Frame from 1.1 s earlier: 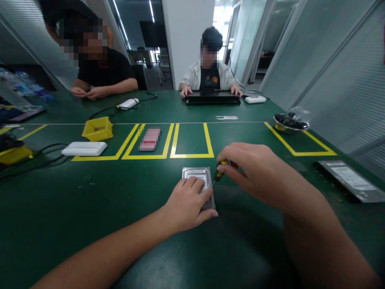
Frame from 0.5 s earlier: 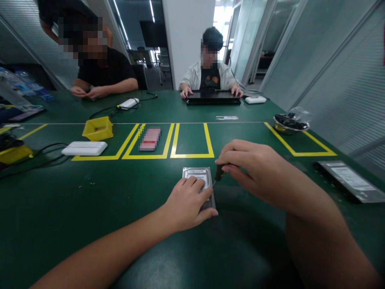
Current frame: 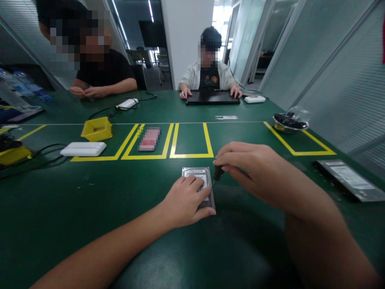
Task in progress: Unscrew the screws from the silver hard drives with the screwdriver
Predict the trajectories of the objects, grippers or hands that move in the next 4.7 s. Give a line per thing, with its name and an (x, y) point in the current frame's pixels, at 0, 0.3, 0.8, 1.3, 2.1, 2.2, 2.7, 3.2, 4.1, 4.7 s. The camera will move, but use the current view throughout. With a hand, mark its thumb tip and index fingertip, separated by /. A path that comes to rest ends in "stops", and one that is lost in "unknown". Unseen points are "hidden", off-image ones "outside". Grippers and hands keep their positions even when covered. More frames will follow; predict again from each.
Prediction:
left hand: (216, 212)/(210, 191) (216, 212)/(210, 192) (216, 212)/(210, 192) (216, 212)/(209, 192) (205, 192)/(209, 184) (205, 192)/(210, 182) (206, 190)/(211, 185) (205, 186)/(212, 185) (208, 185)/(213, 184) (210, 185)/(215, 185)
right hand: (226, 165)/(216, 169) (229, 166)/(215, 168) (229, 167)/(215, 169) (219, 167)/(220, 166) (223, 167)/(218, 166) (225, 168)/(218, 167) (230, 169)/(222, 169) (226, 170)/(224, 170) (230, 168)/(222, 172) (230, 170)/(224, 174)

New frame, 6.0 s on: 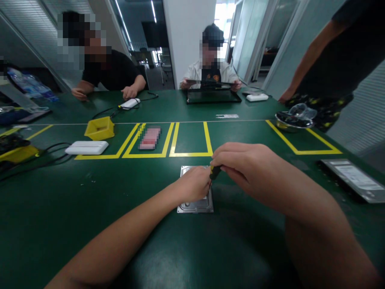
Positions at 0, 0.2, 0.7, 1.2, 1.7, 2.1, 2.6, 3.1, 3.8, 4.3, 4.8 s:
black and yellow screwdriver: (215, 173) (214, 173) (213, 173) (215, 173) (216, 172) (213, 172) (214, 173) (215, 173) (214, 173) (219, 174) (231, 156)
left hand: (208, 182)/(211, 184) (209, 181)/(211, 183) (210, 181)/(213, 180) (209, 181)/(211, 182) (208, 181)/(211, 181) (208, 181)/(211, 181) (209, 182)/(212, 183) (209, 183)/(213, 185) (208, 183)/(210, 184) (208, 178)/(213, 177) (174, 162)/(175, 160)
right hand: (226, 166)/(214, 173) (224, 166)/(213, 173) (222, 167)/(214, 170) (219, 167)/(218, 168) (221, 164)/(219, 166) (223, 167)/(217, 174) (215, 169)/(224, 169) (215, 168)/(223, 167) (221, 172)/(216, 172) (227, 169)/(220, 171) (235, 154)/(235, 154)

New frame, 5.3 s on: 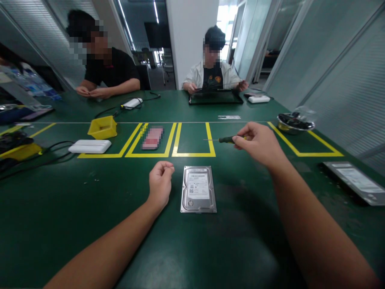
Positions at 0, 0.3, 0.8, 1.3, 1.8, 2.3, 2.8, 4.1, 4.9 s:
black and yellow screwdriver: (226, 140) (232, 140) (229, 164) (231, 167) (231, 164) (234, 161) (236, 167) stops
left hand: (173, 168)/(173, 167) (174, 168)/(173, 168) (174, 169)/(174, 168) (175, 169)/(175, 169) (174, 169)/(174, 168) (175, 168)/(175, 168) (175, 167)/(175, 167) (83, 186)/(80, 181) (98, 179)/(98, 178)
right hand: (234, 140)/(238, 139) (238, 141)/(241, 140) (229, 168)/(227, 159) (230, 174)/(229, 170) (229, 171)/(230, 168) (229, 170)/(232, 164) (218, 183)/(219, 171) (205, 218)/(198, 197) (205, 217)/(198, 196)

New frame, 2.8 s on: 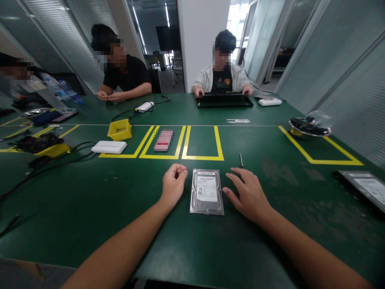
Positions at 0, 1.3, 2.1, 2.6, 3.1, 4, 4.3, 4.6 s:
left hand: (186, 171)/(185, 170) (106, 183)/(103, 179) (118, 178)/(118, 177) (143, 170)/(142, 171) (192, 184)/(190, 186) (193, 207)/(193, 210) stops
right hand: (227, 188)/(227, 175) (214, 219)/(208, 200) (214, 218)/(207, 199) (214, 214)/(209, 195) (216, 211)/(213, 192) (212, 219)/(207, 200) stops

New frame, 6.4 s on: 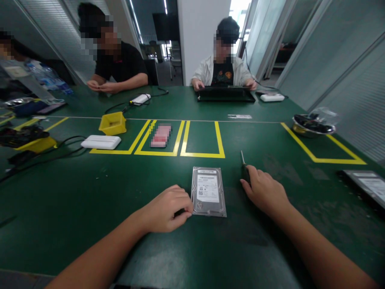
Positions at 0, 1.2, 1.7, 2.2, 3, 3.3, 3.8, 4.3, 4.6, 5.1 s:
black and yellow screwdriver: (245, 170) (251, 169) (252, 178) (246, 205) (209, 193) (210, 197) (211, 197) (212, 196) stops
right hand: (243, 178)/(247, 169) (247, 174)/(248, 164) (247, 183)/(248, 170) (243, 217)/(239, 195) (212, 196)/(209, 184) (211, 199)/(209, 188) (214, 200)/(210, 187) (216, 200)/(213, 186) (217, 199)/(214, 186) (218, 197)/(213, 186)

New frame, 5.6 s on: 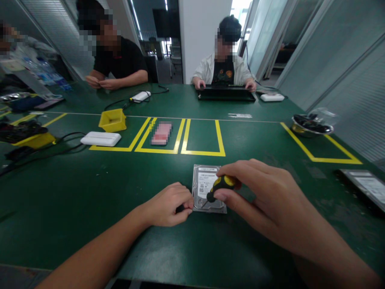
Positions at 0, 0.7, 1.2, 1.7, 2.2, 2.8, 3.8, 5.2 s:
black and yellow screwdriver: (217, 189) (217, 190) (217, 190) (217, 190) (217, 190) (207, 193) (200, 193) (193, 202)
right hand: (220, 191)/(217, 181) (220, 193)/(217, 181) (219, 192)/(216, 180) (219, 193)/(216, 181) (218, 194)/(216, 181) (206, 199)/(208, 193) (203, 202)/(199, 194) (206, 206)/(189, 201)

